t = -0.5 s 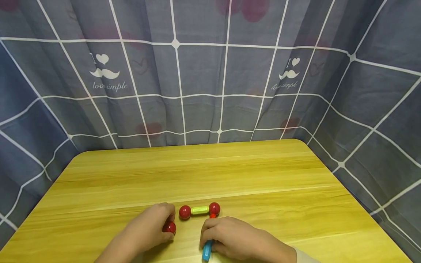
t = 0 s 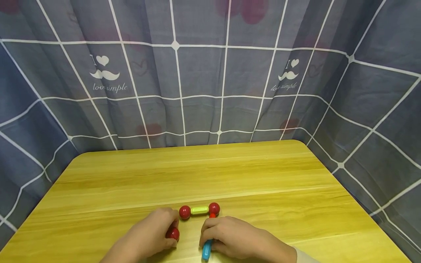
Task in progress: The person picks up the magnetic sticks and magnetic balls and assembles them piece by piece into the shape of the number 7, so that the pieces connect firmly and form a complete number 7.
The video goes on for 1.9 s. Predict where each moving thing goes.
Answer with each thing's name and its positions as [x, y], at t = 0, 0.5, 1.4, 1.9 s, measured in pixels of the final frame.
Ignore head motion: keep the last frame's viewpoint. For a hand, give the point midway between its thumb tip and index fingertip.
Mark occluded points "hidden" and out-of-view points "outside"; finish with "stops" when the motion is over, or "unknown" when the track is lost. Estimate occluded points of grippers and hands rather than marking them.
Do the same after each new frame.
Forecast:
red magnetic ball: [173, 235] [182, 244] [195, 255] [199, 259]
left hand: [174, 242] [181, 250] [197, 261] outside

